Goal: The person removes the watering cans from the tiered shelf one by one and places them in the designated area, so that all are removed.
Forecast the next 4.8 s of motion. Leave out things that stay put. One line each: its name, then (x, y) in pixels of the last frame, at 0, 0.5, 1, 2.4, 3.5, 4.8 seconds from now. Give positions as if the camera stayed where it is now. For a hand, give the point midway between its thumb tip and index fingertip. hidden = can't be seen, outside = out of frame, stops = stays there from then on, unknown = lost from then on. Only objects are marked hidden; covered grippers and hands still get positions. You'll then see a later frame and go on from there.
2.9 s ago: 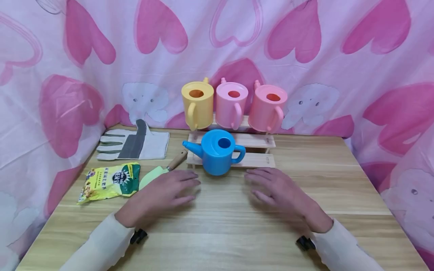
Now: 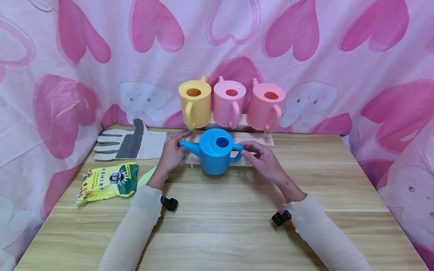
blue watering can: (216, 151) (216, 151) (219, 151) (286, 168) (305, 144) (286, 136)
right hand: (240, 149) (239, 150) (244, 149) (318, 174) (328, 156) (298, 148)

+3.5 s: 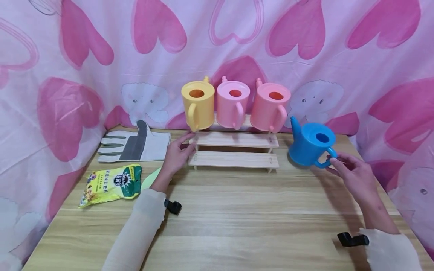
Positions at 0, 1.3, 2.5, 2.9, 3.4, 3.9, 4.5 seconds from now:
blue watering can: (311, 145) (291, 138) (285, 142) stops
right hand: (335, 158) (304, 149) (312, 140) (306, 127) (286, 114) (283, 114) (280, 116)

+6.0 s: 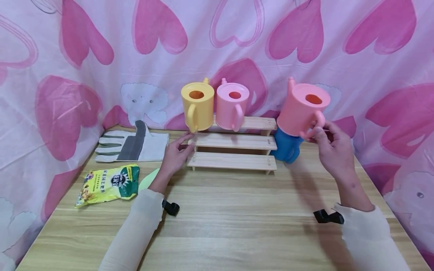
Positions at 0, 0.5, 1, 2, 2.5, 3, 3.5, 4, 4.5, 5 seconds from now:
coral pink watering can: (302, 110) (334, 115) (337, 126) (320, 143) (314, 145) stops
right hand: (316, 125) (344, 130) (350, 142) (334, 158) (325, 161) (324, 160) (330, 157) (328, 141) (288, 128) (254, 124)

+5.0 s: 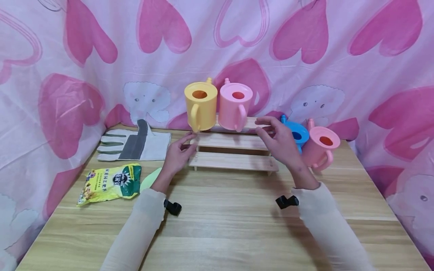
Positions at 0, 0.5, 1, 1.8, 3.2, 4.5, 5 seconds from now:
light pink watering can: (235, 106) (235, 106) (234, 106) (237, 105) (297, 114) (371, 122) (370, 130)
right hand: (257, 124) (241, 120) (240, 117) (243, 117) (309, 133) (389, 138) (385, 147)

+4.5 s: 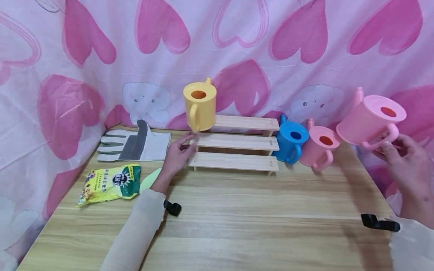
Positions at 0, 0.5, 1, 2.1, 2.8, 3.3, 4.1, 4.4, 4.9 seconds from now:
light pink watering can: (370, 122) (370, 130) (359, 141) (348, 149) stops
right hand: (389, 137) (385, 146) (371, 159) (362, 166) (360, 165) (377, 148) (254, 133) (225, 136) (200, 126)

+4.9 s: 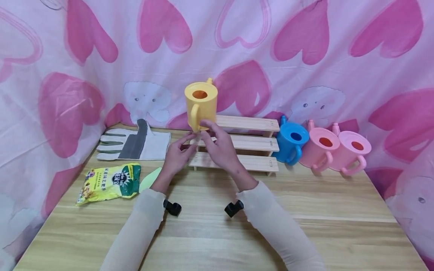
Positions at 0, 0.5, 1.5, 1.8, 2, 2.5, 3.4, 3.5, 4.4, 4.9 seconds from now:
yellow watering can: (201, 106) (201, 106) (204, 105) (209, 102) (217, 103) (248, 115) (318, 138) (324, 140) (329, 171) (321, 178)
right hand: (200, 126) (190, 122) (199, 122) (206, 121) (214, 123) (248, 138) (322, 166) (328, 168) (335, 201) (328, 205)

